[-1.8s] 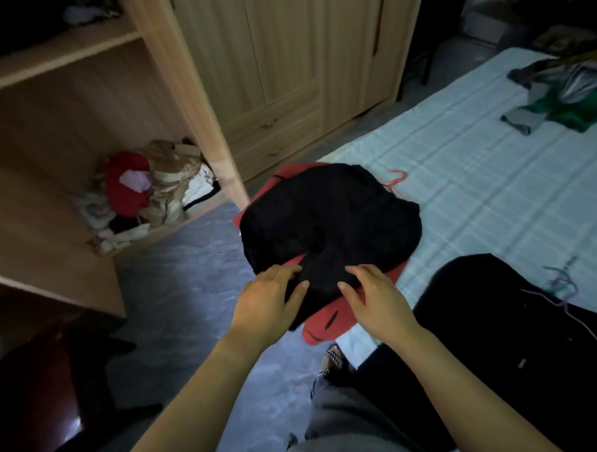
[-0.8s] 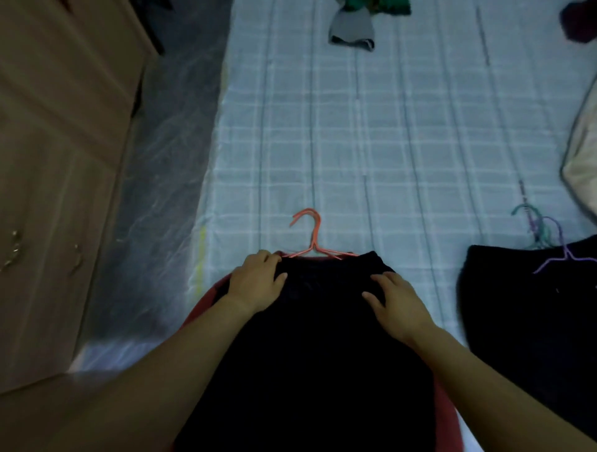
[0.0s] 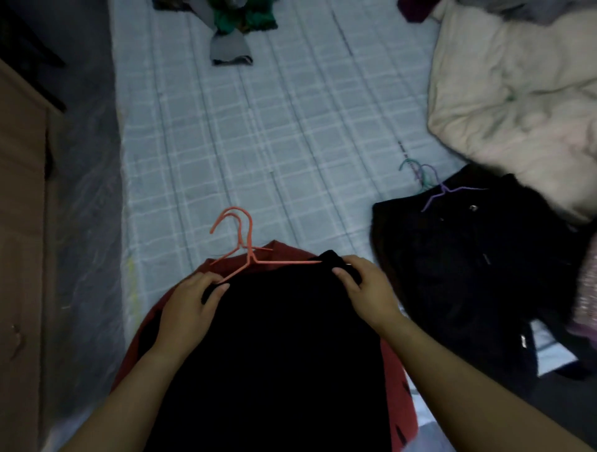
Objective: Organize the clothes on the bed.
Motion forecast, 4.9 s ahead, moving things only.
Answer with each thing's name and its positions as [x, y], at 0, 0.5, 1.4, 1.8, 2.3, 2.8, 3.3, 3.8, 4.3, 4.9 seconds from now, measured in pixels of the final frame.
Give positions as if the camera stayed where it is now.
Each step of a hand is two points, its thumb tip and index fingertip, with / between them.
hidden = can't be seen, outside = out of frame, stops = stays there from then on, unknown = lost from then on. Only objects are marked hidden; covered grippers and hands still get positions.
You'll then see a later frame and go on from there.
black pants on orange hanger: [275, 363] outside outside outside outside stops
red patterned cardigan on hanger: [396, 391] [396, 391] [396, 391] [396, 391] [396, 391] [396, 391] [267, 363] [276, 416] outside outside
left hand: [227, 283]/[225, 288] outside outside [587, 182]/[565, 179] [505, 252]/[458, 248] [249, 297]/[238, 290] [196, 281]/[192, 278] [229, 373]/[228, 370] outside outside
right hand: [335, 268]/[334, 265] outside outside outside [533, 225]/[509, 205] [316, 279]/[312, 263] [276, 265]/[278, 240] [341, 358]/[334, 349] outside unknown

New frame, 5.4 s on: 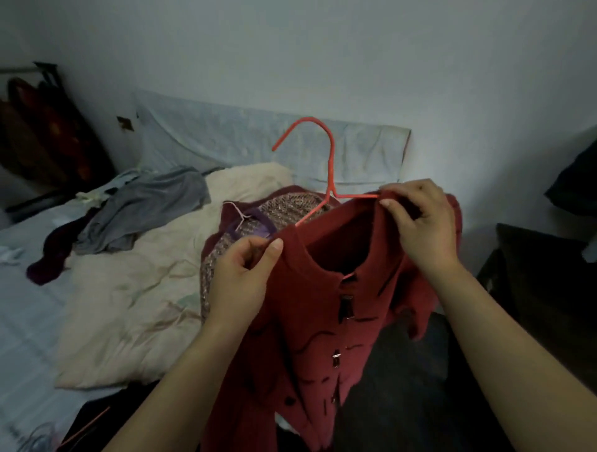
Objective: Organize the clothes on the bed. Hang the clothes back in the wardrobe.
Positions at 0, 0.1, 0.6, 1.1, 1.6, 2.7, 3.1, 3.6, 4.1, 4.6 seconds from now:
black pants on orange hanger: [112, 419] [112, 419] [112, 419] [112, 419] [112, 419] outside outside hidden hidden hidden
red patterned cardigan on hanger: [322, 326] [313, 306] [285, 313] [294, 329] stops
left hand: [280, 242]/[280, 253] [268, 220]/[269, 229] [230, 211]/[228, 214] [216, 267]/[202, 269] outside outside unknown
right hand: [387, 197]/[384, 187] [355, 175]/[353, 166] [271, 186]/[269, 185] [228, 232]/[223, 229] [126, 416]/[123, 404] [88, 439]/[80, 429] outside unknown

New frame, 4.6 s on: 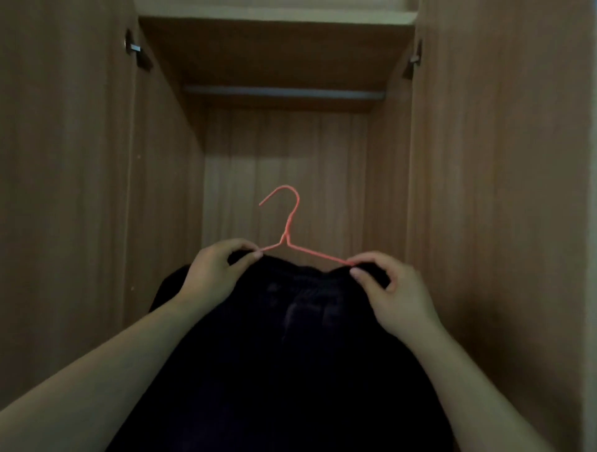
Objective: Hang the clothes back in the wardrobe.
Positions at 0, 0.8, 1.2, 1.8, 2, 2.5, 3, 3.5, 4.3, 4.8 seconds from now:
black pants on orange hanger: [294, 368] [344, 202] [363, 176] [355, 208] stops
left hand: [258, 255]/[261, 257] [314, 171]/[316, 162] [332, 151]/[333, 142] [329, 196]/[335, 186] [328, 248]/[336, 238] [328, 409]/[349, 413] outside unknown
right hand: [352, 272]/[346, 268] [371, 132]/[378, 129] [380, 106]/[382, 105] [350, 190]/[361, 179] [343, 269]/[359, 267] [340, 434]/[365, 450] unknown

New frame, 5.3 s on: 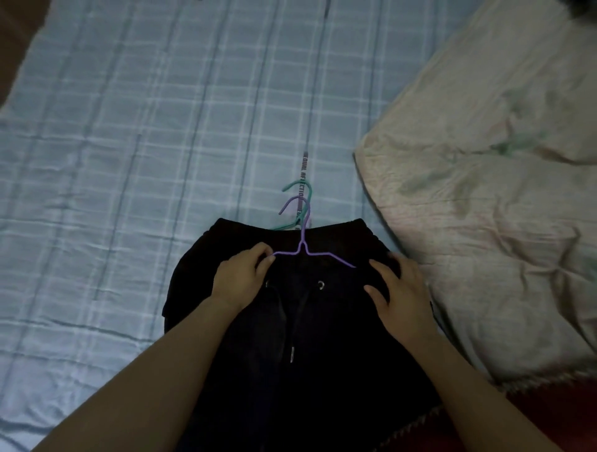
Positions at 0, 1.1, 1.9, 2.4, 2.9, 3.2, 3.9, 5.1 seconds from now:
black drawstring pants on purple hanger: [298, 354] outside hidden hidden hidden hidden hidden hidden

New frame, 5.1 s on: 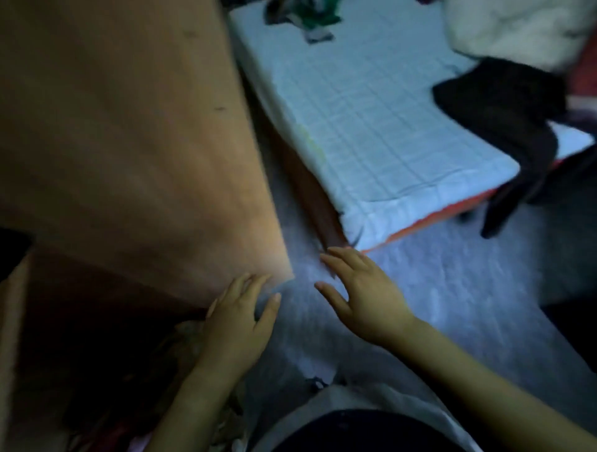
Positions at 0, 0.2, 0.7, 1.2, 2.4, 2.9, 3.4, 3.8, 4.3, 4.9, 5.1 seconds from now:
dark brown pants on teal hanger: [508, 107] [508, 107] [508, 107] [508, 107] [508, 107] [501, 96] [558, 64] [591, 114] [552, 201] [356, 317] [195, 415]
left hand: [278, 296]/[270, 274] [424, 243]/[406, 231] outside outside [461, 64]/[451, 70] [491, 38]/[485, 48] outside/[563, 6] outside outside [453, 286]/[434, 290] unknown
right hand: [316, 283]/[322, 265] [463, 235]/[456, 222] outside outside [484, 64]/[476, 58] [511, 41]/[498, 41] [590, 3]/[570, 3] outside outside [436, 118]/[423, 83] unknown

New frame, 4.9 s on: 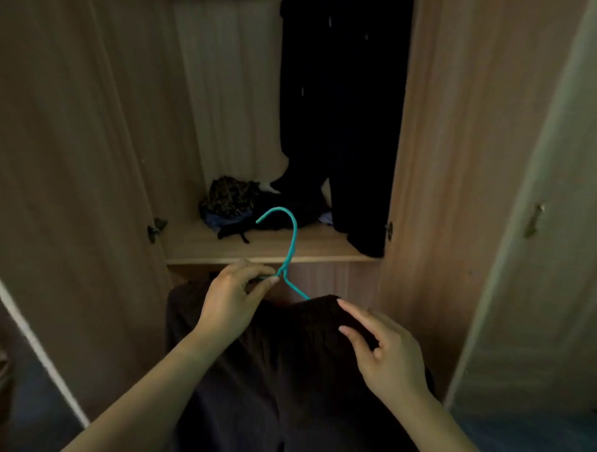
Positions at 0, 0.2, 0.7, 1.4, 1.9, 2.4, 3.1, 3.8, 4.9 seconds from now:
dark brown pants on teal hanger: [289, 382] [279, 277] [287, 94] [316, 30] [325, 25] [312, 48] [312, 48] [312, 48] hidden
left hand: [274, 282]/[276, 275] [268, 200]/[269, 197] [262, 49]/[259, 20] [295, 4]/outside [298, 10]/outside [296, 49]/[300, 34] [316, 166]/[318, 149] [304, 220]/[315, 215] outside
right hand: [341, 327]/[339, 296] [320, 228]/[317, 203] [315, 16]/outside outside outside [331, 9]/outside [337, 173]/[351, 155] [319, 210]/[331, 198] outside

